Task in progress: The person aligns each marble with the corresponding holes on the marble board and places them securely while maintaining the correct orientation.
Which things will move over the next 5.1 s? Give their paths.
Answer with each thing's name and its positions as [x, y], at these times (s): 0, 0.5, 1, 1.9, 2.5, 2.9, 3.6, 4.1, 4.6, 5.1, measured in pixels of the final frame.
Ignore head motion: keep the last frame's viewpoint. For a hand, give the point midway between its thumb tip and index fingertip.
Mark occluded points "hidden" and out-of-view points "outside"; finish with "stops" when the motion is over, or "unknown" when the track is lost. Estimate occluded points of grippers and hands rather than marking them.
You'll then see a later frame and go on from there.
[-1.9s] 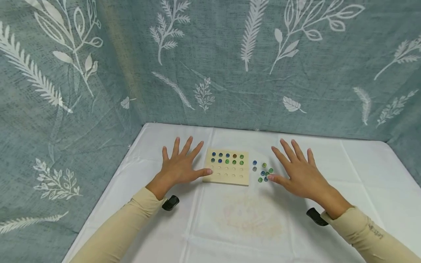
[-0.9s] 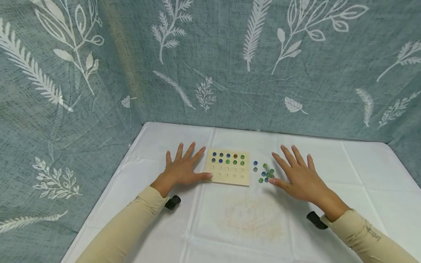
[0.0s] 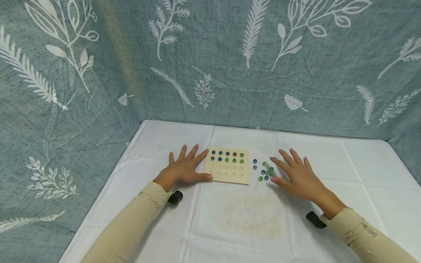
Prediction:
green glass marble: [272, 173] [272, 173] [272, 173] [270, 172] [265, 170] [261, 170] [250, 168] [242, 167] [234, 166] [227, 166]
right hand: [260, 167] [263, 172] [262, 175] [261, 174] [256, 171] [252, 171] [240, 169] [233, 167] [225, 167] [219, 166]

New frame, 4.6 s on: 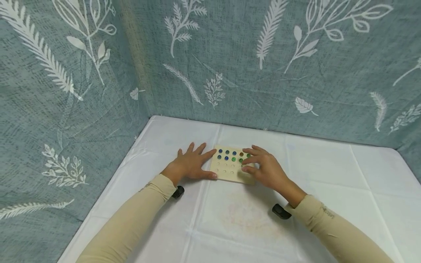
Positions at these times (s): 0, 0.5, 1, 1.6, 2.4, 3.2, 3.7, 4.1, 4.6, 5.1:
green glass marble: [243, 166] [236, 166] [232, 164] [230, 164] [225, 165] [223, 165] [221, 164] stops
right hand: [233, 166] [227, 165] [223, 164] [221, 164] [216, 164] [213, 165] stops

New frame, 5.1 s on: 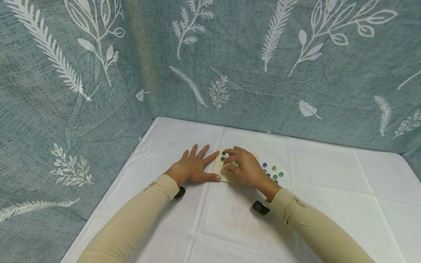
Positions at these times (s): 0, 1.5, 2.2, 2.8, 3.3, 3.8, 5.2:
right hand: [215, 164] [211, 163] [214, 163] [237, 161] [254, 162] [265, 164] [261, 166]

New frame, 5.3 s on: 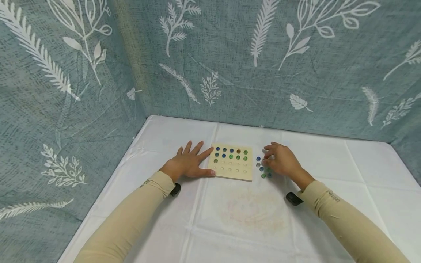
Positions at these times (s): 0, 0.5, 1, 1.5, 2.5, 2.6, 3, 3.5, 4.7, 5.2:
light green glass marble: [264, 159] [262, 158] [260, 159] [256, 159] [251, 159] [250, 159] [248, 159] [246, 158] [239, 159] [237, 159]
right hand: [254, 160] [252, 159] [250, 159] [247, 160] [240, 159] [240, 159] [238, 159] [236, 159] [230, 160] [228, 161]

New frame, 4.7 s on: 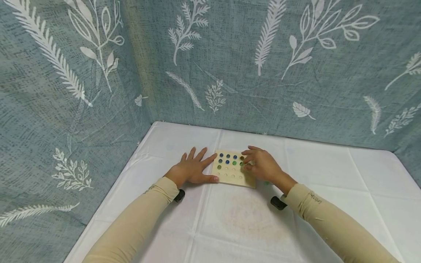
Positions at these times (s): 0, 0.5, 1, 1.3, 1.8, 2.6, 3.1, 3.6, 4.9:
light green glass marble: [243, 164] [241, 164] [239, 164] [238, 164] [236, 163] [232, 165] [229, 166] [227, 166] [221, 169]
right hand: [234, 165] [232, 166] [230, 166] [229, 166] [228, 165] [223, 165] [221, 166] [219, 167] [212, 169]

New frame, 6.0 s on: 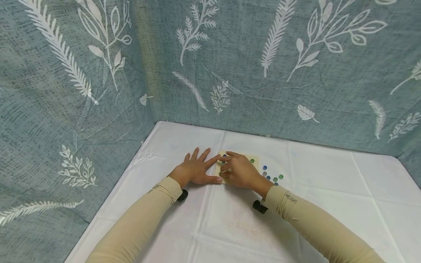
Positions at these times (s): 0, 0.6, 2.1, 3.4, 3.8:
right hand: [213, 172] [229, 167] [256, 166] [253, 164] [251, 163]

